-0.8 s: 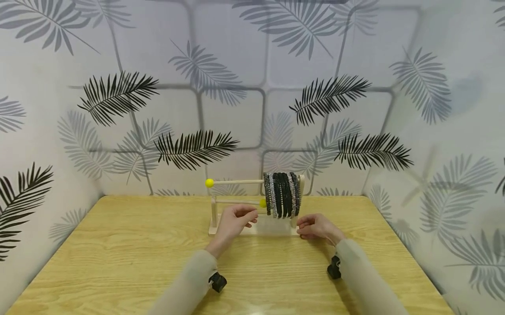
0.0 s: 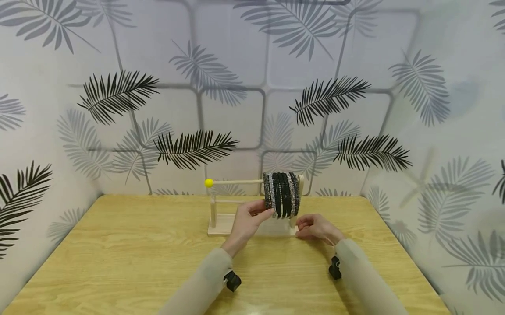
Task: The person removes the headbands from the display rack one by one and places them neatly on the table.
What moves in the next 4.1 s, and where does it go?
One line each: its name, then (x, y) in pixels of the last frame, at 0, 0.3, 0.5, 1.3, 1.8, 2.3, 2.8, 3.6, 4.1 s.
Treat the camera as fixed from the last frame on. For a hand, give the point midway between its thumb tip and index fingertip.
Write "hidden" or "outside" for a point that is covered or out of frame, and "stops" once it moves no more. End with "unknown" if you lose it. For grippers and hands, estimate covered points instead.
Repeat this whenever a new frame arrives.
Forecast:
dark grey beaded headband: (267, 192) (266, 192) (267, 192) (256, 194) (242, 190) (227, 187) (213, 184) (206, 181) (198, 184)
left hand: (272, 203) (274, 201) (274, 202) (264, 196) (251, 191) (235, 189) (219, 187) (211, 184) (209, 186)

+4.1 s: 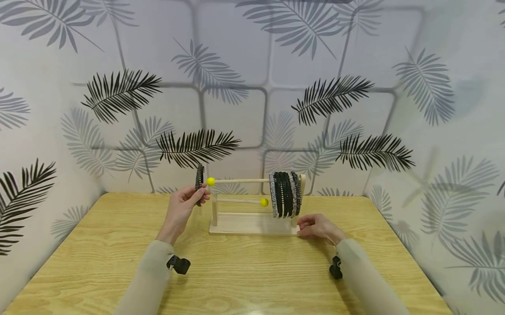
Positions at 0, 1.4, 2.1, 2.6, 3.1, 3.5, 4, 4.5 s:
dark grey beaded headband: (200, 183) (173, 190) (165, 196) (158, 197) (149, 203) (143, 206) (129, 205) (123, 207)
left hand: (211, 185) (187, 197) (173, 200) (165, 202) (160, 206) (155, 209) (142, 211) (135, 214)

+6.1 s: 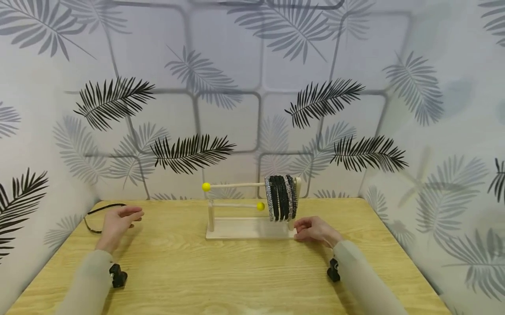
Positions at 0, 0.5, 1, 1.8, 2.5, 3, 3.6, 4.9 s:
left hand: (153, 205) (171, 201) (185, 198) (204, 196) (219, 199) (231, 200) (241, 200) (271, 203)

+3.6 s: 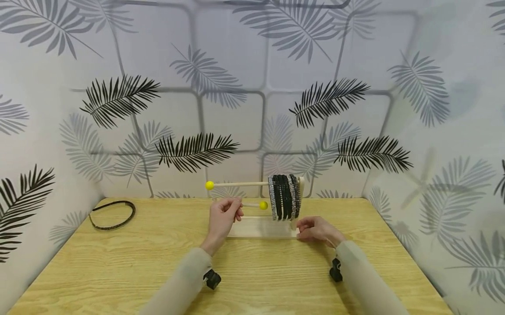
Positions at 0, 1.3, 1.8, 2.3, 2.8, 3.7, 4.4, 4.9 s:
silver rhinestone headband: (272, 196) (272, 196) (272, 196) (270, 195) (262, 196) (233, 194) (220, 194) (214, 190)
left hand: (244, 199) (274, 202) (276, 199) (274, 200) (267, 198) (237, 196) (220, 193) (210, 190)

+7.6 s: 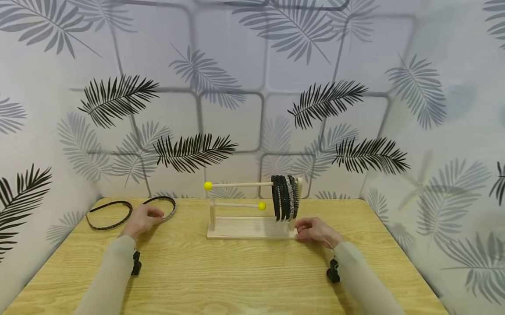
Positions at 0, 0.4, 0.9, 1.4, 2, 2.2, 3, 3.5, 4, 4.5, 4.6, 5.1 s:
black toothed headband: (275, 197) (275, 197) (275, 197) (275, 197) (275, 197) (275, 197) (275, 197) (275, 197) (276, 196) (267, 195) (265, 195) (251, 194)
left hand: (172, 213) (173, 207) (184, 203) (208, 201) (233, 203) (239, 203) (264, 203) (277, 201) (279, 199) (272, 196) (270, 196) (258, 194)

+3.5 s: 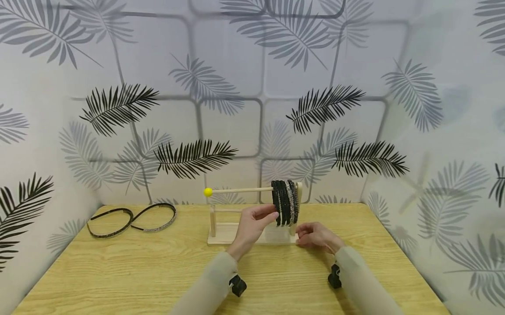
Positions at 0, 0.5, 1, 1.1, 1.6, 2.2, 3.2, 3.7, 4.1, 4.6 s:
black toothed headband: (276, 202) (276, 200) (267, 199) (265, 199) (252, 199) (230, 196) (212, 192) (202, 189) (201, 201) (202, 204)
left hand: (277, 205) (279, 204) (272, 200) (270, 200) (258, 199) (234, 197) (208, 192) (208, 194) (209, 200) (211, 205)

